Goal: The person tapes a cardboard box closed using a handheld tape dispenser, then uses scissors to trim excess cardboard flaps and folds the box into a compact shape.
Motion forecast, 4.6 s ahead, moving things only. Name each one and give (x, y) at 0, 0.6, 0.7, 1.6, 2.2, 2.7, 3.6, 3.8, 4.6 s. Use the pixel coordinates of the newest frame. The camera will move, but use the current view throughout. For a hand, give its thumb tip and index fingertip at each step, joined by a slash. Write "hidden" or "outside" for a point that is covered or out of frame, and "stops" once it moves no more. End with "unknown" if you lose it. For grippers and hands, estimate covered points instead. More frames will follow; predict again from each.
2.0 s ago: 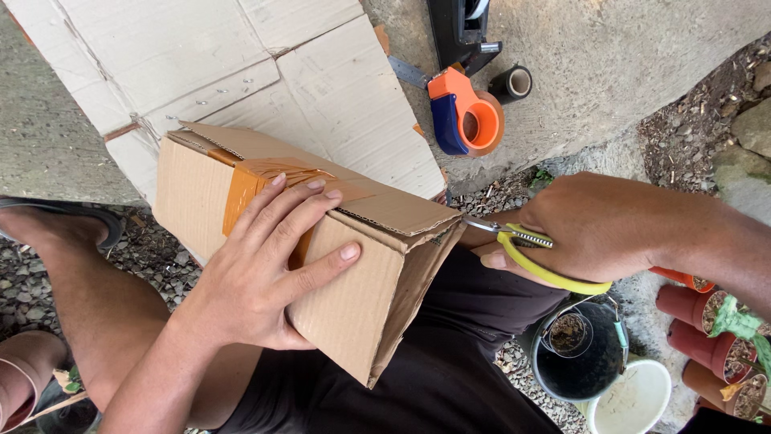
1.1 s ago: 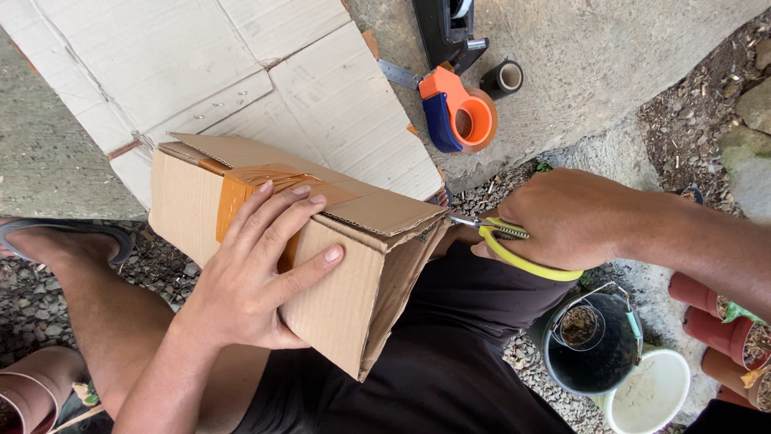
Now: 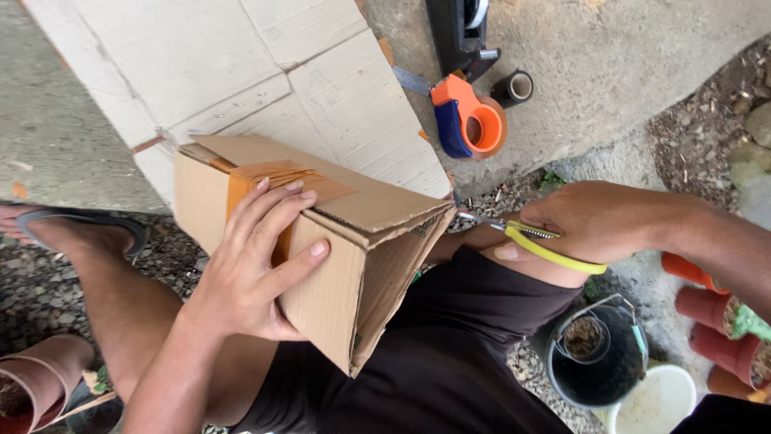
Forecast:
triangular brown cardboard box: (307, 235) (315, 183) (313, 179) (313, 259) (297, 265) (294, 262) (298, 261) stops
yellow-handled scissors: (513, 231) (494, 153) (479, 157) (436, 174) (524, 281) (483, 284) (479, 292) stops
left hand: (338, 321)/(329, 243) (386, 258)/(252, 227) (396, 250)/(266, 236) (324, 292)/(241, 231) (316, 307)/(295, 248) (322, 305)/(288, 265) (321, 312)/(282, 297) (319, 312)/(281, 302) (314, 313)/(283, 312)
right hand: (504, 258)/(520, 249) (455, 201)/(449, 176) (425, 214)/(429, 176) (409, 236)/(405, 192) (520, 335)/(476, 274) (472, 329)/(444, 265) (463, 319)/(517, 314) (468, 317)/(519, 318) (466, 322)/(516, 310)

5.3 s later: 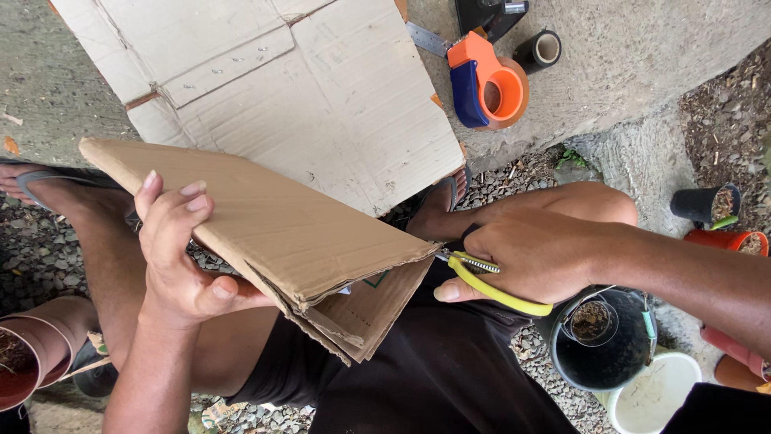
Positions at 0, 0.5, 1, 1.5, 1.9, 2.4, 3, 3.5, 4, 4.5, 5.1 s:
triangular brown cardboard box: (271, 235) (273, 234) (274, 235) (273, 236) (277, 234) (278, 234) (277, 236) (272, 229) (308, 231) (354, 168) (316, 184)
yellow-handled scissors: (463, 264) (462, 267) (456, 262) (457, 264) (488, 281) (483, 287) (490, 280) (485, 276) (514, 150) (505, 110) (418, 154)
left hand: (303, 288)/(233, 289) (302, 289)/(241, 289) (292, 289)/(241, 279) (273, 299)/(219, 221) (295, 287)/(246, 277) (264, 287)/(223, 236) (231, 284)/(200, 212) (269, 262)/(218, 267) (290, 278)/(133, 175) (323, 242)/(247, 82) (386, 293)/(218, 192)
right hand: (441, 300)/(511, 291) (442, 301)/(502, 291) (434, 300)/(489, 282) (440, 302)/(496, 285) (471, 323)/(527, 308) (468, 315)/(507, 315) (474, 310)/(530, 306) (470, 314)/(511, 301) (482, 195)/(492, 186) (452, 179)/(447, 170) (377, 213)/(381, 187)

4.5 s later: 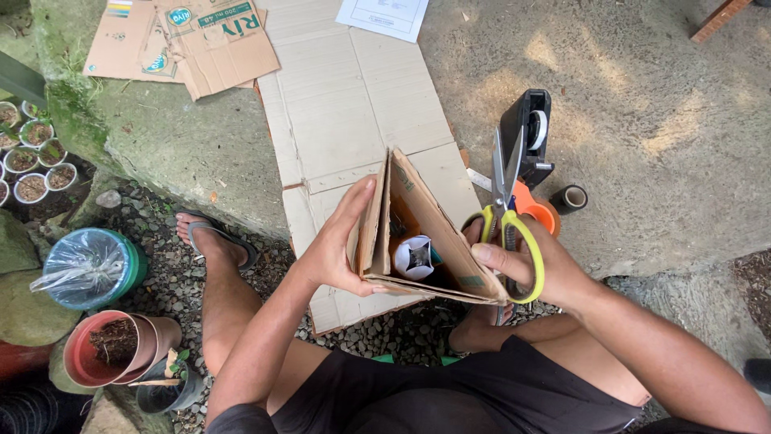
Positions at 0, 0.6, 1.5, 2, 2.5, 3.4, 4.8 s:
triangular brown cardboard box: (416, 239) (389, 248) (383, 235) (383, 238) (390, 269) (393, 274) (384, 262)
yellow-handled scissors: (506, 215) (456, 238) (454, 230) (446, 210) stops
left hand: (383, 290)/(371, 184) (419, 345)/(334, 239) (341, 305)/(344, 189) (306, 295)/(357, 204) (335, 266)/(363, 225) (315, 262)/(329, 235) (355, 269)/(347, 268)
right hand: (474, 251)/(474, 253) (424, 272)/(430, 261) (443, 239)/(468, 227) (445, 222)/(430, 207) (436, 251)/(424, 242) (451, 244)/(438, 217) (430, 261)/(436, 247)

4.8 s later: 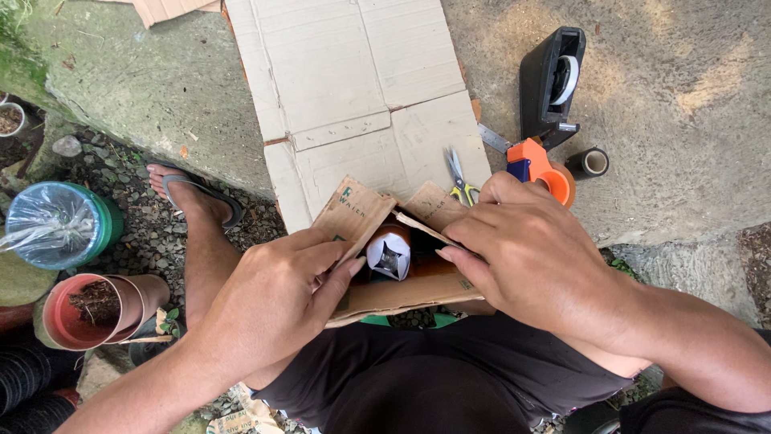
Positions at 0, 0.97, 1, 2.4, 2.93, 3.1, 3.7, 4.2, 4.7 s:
triangular brown cardboard box: (392, 259) (394, 256) (393, 256) (393, 254) (388, 250) (386, 248) (383, 246) (380, 219) (380, 228)
left hand: (356, 270)/(346, 265) (327, 248)/(317, 215) (326, 249)/(313, 210) (299, 325)/(318, 253) (325, 255)/(321, 242) (325, 253)/(323, 241) (344, 268)/(330, 241) (339, 234)/(290, 174) (330, 288)/(331, 234)
right hand: (446, 259)/(453, 241) (451, 223)/(459, 198) (452, 222)/(459, 195) (469, 312)/(455, 227) (455, 255)/(450, 220) (450, 253)/(449, 218) (438, 284)/(442, 220) (416, 318)/(441, 247) (367, 329)/(361, 291)

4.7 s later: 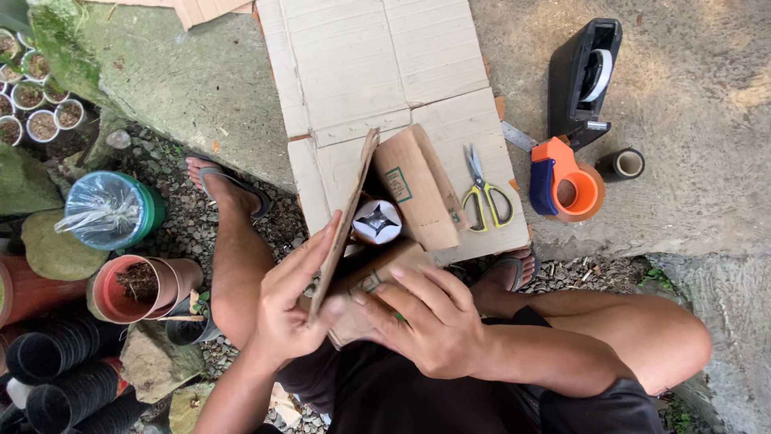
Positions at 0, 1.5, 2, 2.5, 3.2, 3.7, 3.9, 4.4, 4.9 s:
triangular brown cardboard box: (385, 229) (388, 227) (394, 227) (424, 215) (461, 189) (376, 204) (352, 207) (298, 193) (299, 209)
yellow-handled scissors: (481, 188) (481, 188) (481, 188) (481, 188) (476, 171) (474, 166) (474, 164) (573, 346) (491, 330)
left hand: (333, 286)/(336, 232) (341, 253)/(322, 230) (343, 280)/(314, 231) (382, 233)/(340, 169) (406, 227)/(402, 184) (372, 241)/(380, 210) (362, 257)/(381, 225) (346, 253)/(361, 211) (359, 274)/(373, 236)
right hand: (368, 329)/(362, 291) (452, 212)/(465, 207) (400, 301)/(411, 264) (449, 281)/(455, 223) (653, 301)/(667, 260) (468, 199)/(473, 175) (473, 207)/(482, 194) (565, 390)/(557, 330) (493, 391)/(511, 335)

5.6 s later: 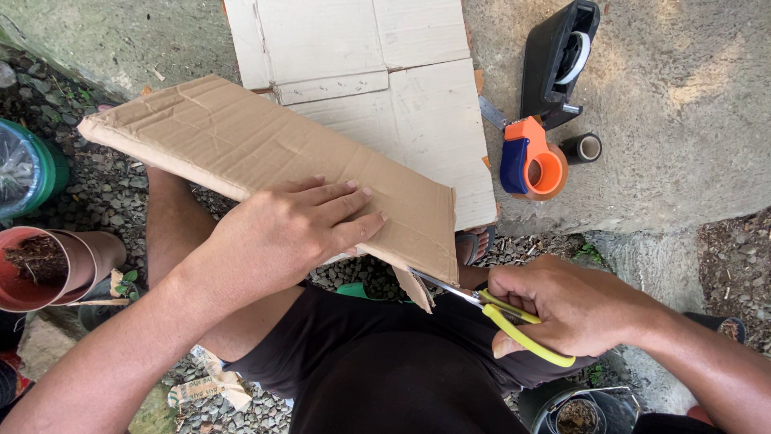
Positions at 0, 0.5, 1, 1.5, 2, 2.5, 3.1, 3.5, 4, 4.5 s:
triangular brown cardboard box: (283, 175) (284, 171) (274, 166) (289, 173) (292, 167) (385, 144) (465, 100) (441, 81) (444, 80) (448, 98)
yellow-handled scissors: (488, 305) (491, 308) (486, 303) (487, 303) (510, 277) (468, 209) (439, 205) (439, 205) (439, 205) hidden
left hand: (349, 241)/(374, 215) (351, 240)/(379, 215) (348, 238)/(368, 217) (352, 241)/(381, 218) (355, 220)/(380, 199) (372, 198)/(367, 142) (423, 186)/(394, 135) (410, 175)/(381, 127) (409, 174)/(388, 133) (395, 178)/(380, 136)
right hand: (490, 355)/(506, 313) (495, 359)/(509, 313) (477, 336)/(505, 312) (482, 332)/(510, 309) (524, 303)/(537, 283) (457, 186)/(468, 181) (429, 194)/(425, 169) (424, 186)/(416, 154) (420, 184)/(408, 156) (415, 194)/(399, 168)

